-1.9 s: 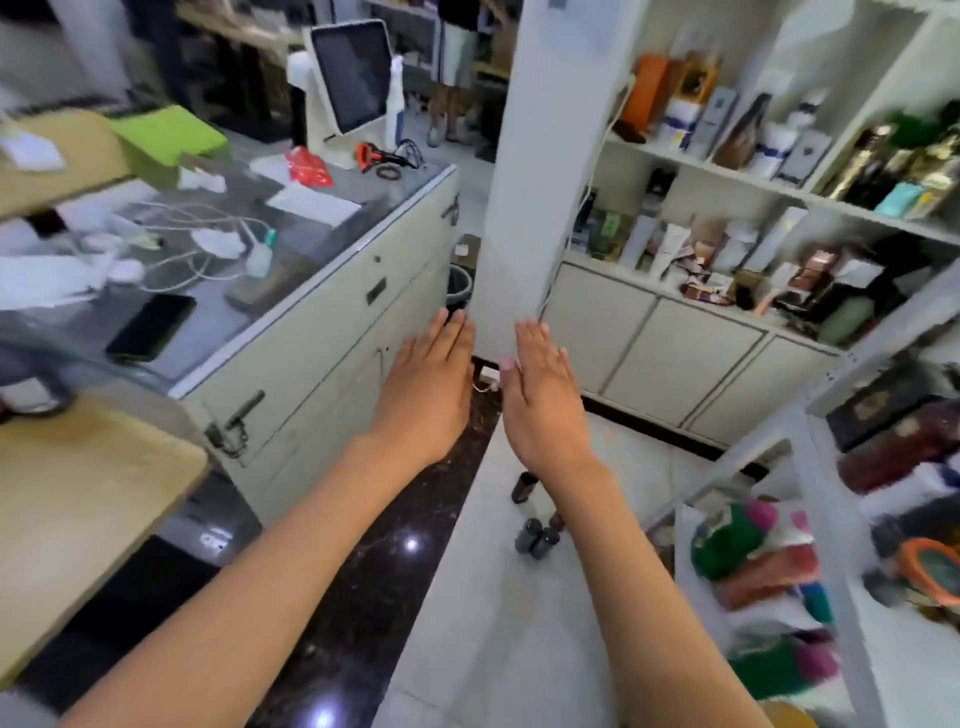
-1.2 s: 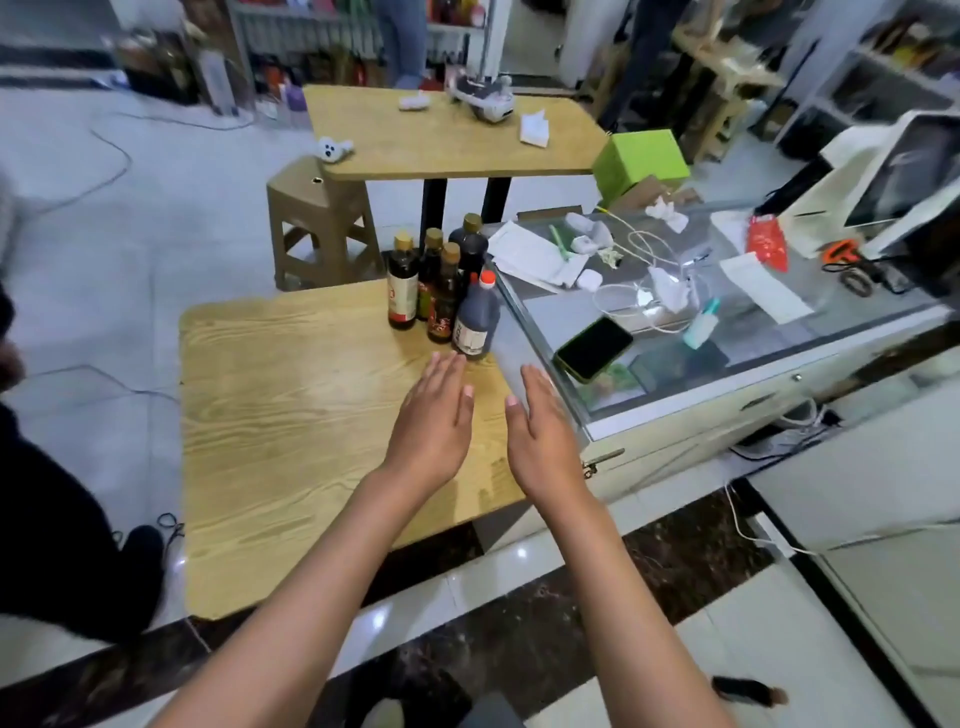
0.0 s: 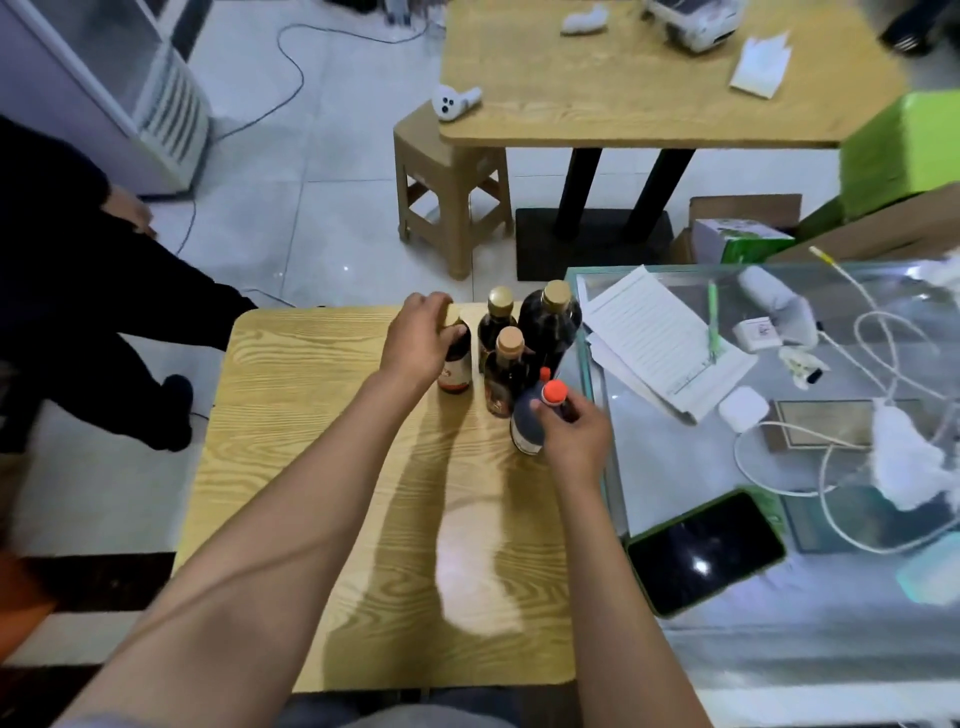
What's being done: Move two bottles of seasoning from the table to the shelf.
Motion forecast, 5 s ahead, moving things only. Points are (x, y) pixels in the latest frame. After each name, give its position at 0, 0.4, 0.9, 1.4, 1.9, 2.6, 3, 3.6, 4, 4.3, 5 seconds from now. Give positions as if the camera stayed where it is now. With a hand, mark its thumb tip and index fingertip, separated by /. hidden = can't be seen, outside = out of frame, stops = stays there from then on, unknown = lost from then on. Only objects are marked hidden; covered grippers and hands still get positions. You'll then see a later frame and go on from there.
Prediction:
soy sauce bottle with white and red label: (454, 356) (411, 392) (386, 625) outside hidden hidden hidden hidden hidden hidden hidden
vinegar jug with red cap: (537, 419) (527, 460) outside hidden hidden hidden hidden hidden hidden hidden hidden
left hand: (457, 323)/(447, 303) (399, 360)/(368, 361) (414, 624)/(380, 600) unknown
right hand: (537, 401)/(546, 387) (526, 439)/(545, 417) (506, 702)/(545, 679) unknown

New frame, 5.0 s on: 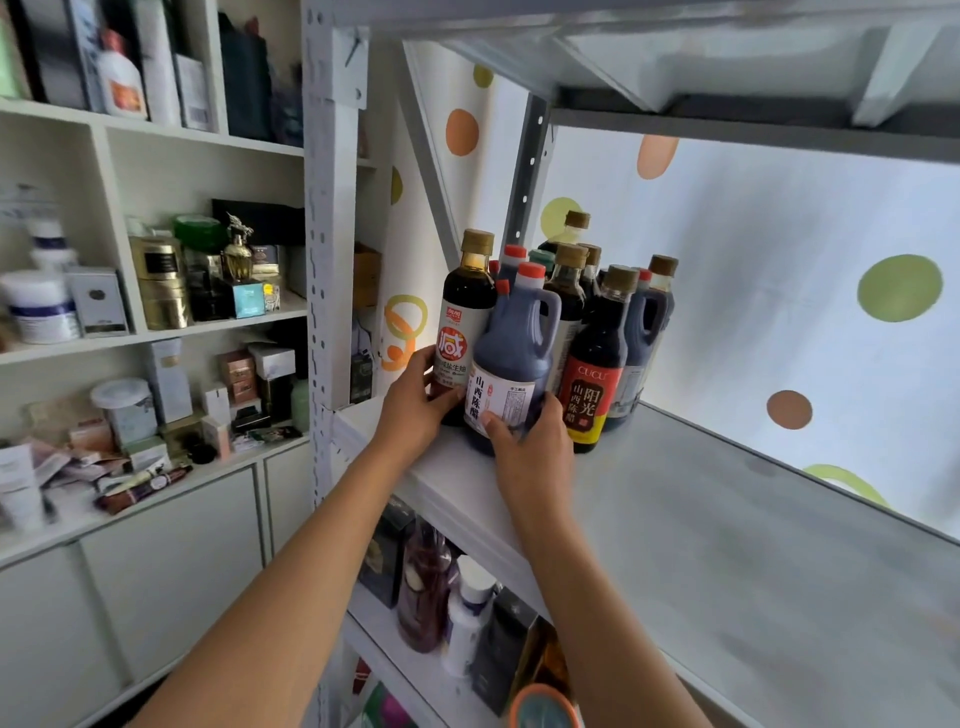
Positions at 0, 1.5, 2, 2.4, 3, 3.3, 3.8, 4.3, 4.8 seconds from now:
left hand: (465, 391)/(446, 350) outside/(341, 712) unknown
right hand: (483, 412)/(530, 393) outside/(406, 677) unknown

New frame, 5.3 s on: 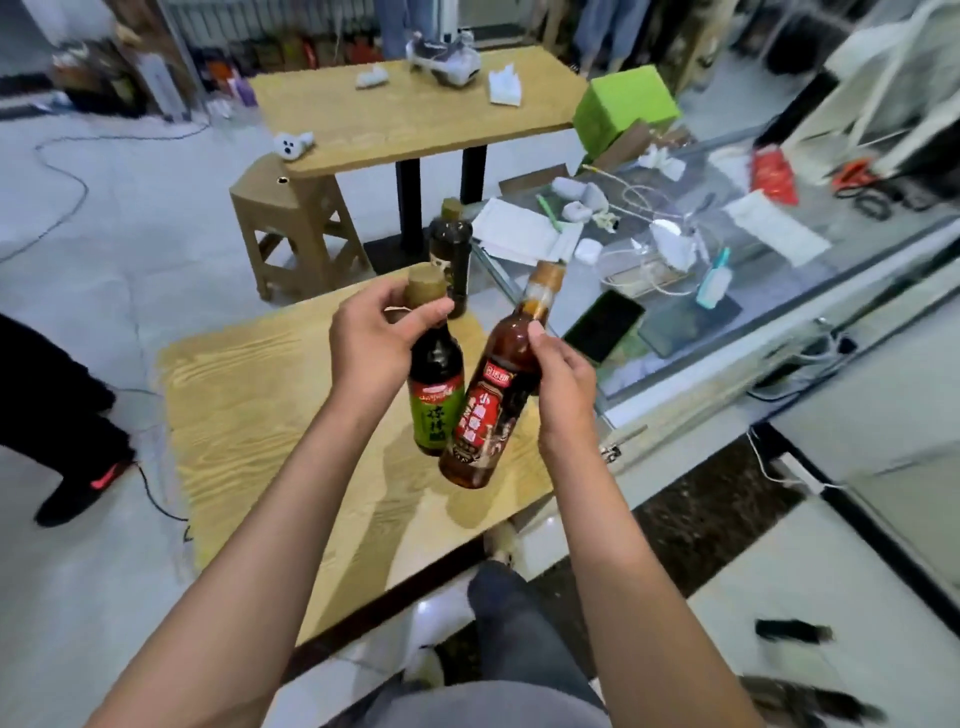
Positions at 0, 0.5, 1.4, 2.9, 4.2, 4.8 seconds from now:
dark bottle with green label: (435, 372) (790, 514) hidden hidden hidden hidden
sesame oil bottle with red and black label: (497, 386) (868, 555) hidden hidden hidden hidden
left hand: (449, 299)/(435, 286) (936, 443)/(895, 416) unknown
right hand: (530, 330)/(519, 343) outside/(935, 510) unknown

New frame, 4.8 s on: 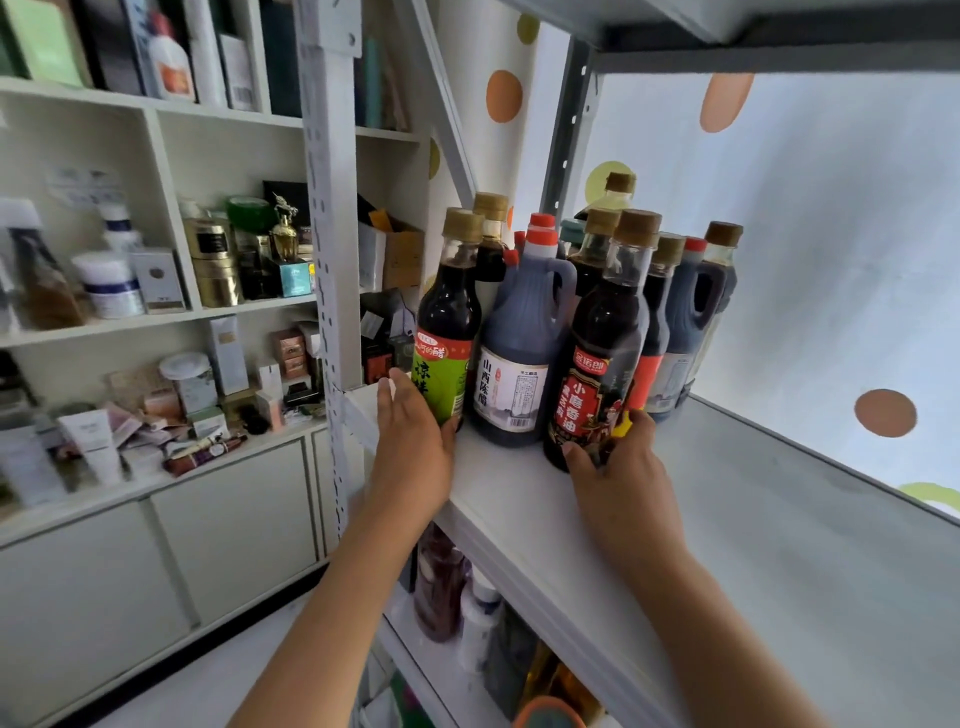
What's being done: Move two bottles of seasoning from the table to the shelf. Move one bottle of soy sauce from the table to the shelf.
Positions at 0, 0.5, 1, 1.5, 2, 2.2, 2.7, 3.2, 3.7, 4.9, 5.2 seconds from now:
sesame oil bottle with red and black label: (600, 348) (605, 368) stops
left hand: (451, 414)/(392, 364) (431, 467)/(411, 423) outside unknown
right hand: (571, 444)/(618, 414) (540, 545)/(557, 515) outside unknown

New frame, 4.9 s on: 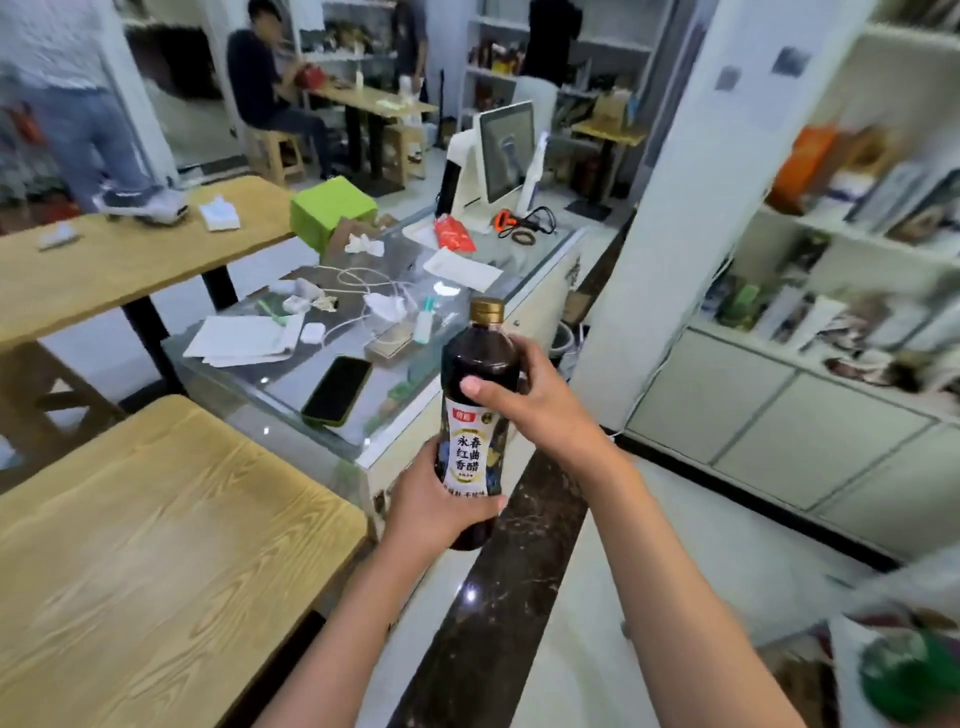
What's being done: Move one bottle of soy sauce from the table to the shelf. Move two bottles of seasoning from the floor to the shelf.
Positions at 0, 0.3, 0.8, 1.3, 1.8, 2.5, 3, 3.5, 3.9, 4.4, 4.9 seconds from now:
large dark bottle with gold cap: (475, 425) (748, 403) outside outside outside outside outside stops
left hand: (509, 502)/(467, 451) (796, 492)/(748, 432) outside outside outside outside outside (804, 461)/(812, 428) (706, 506)/(700, 484) (676, 583)/(665, 569) (662, 611)/(655, 602)
right hand: (460, 387)/(491, 342) (772, 414)/(796, 365) outside outside outside outside outside (855, 489)/(854, 470) (775, 522)/(768, 508) (724, 580)/(721, 574) (686, 616)/(685, 611)

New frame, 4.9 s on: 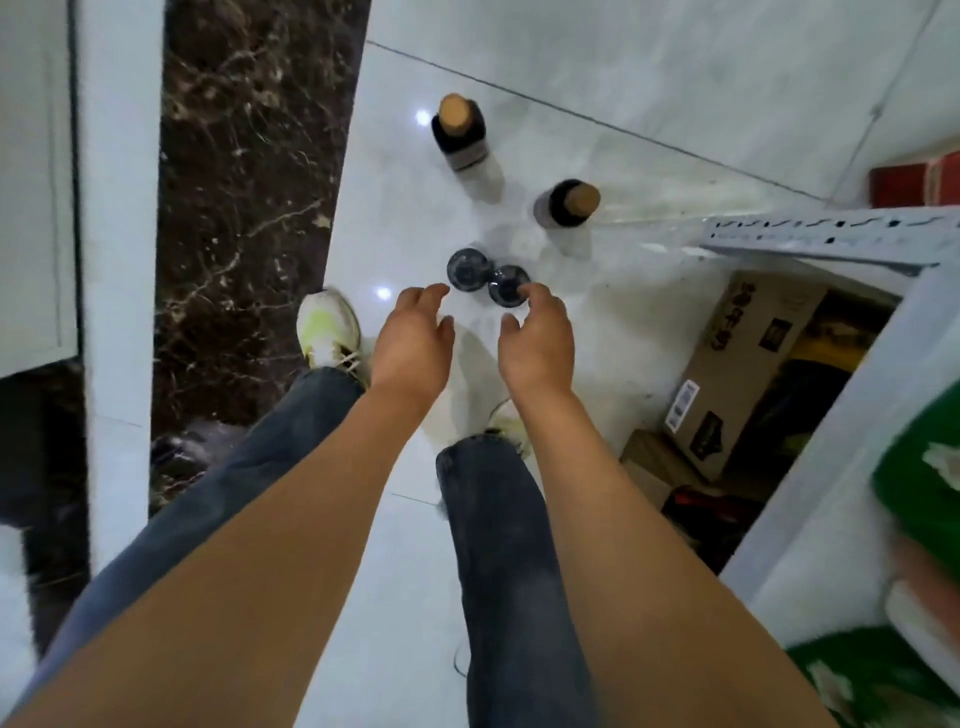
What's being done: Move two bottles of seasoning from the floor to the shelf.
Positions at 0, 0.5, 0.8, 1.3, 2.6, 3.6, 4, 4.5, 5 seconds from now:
small black-capped seasoning bottle: (470, 270) (475, 268) (473, 287) (416, 281) hidden hidden hidden hidden hidden
small black-capped seasoning bottle: (509, 285) (504, 282) (506, 287) (545, 310) hidden hidden hidden hidden hidden
left hand: (445, 317)/(444, 284) (456, 282)/(466, 256) (465, 292)/(470, 280) (421, 348)/(396, 288) unknown
right hand: (514, 311)/(523, 286) (507, 289)/(514, 270) (513, 298)/(513, 281) (528, 338)/(567, 276) unknown

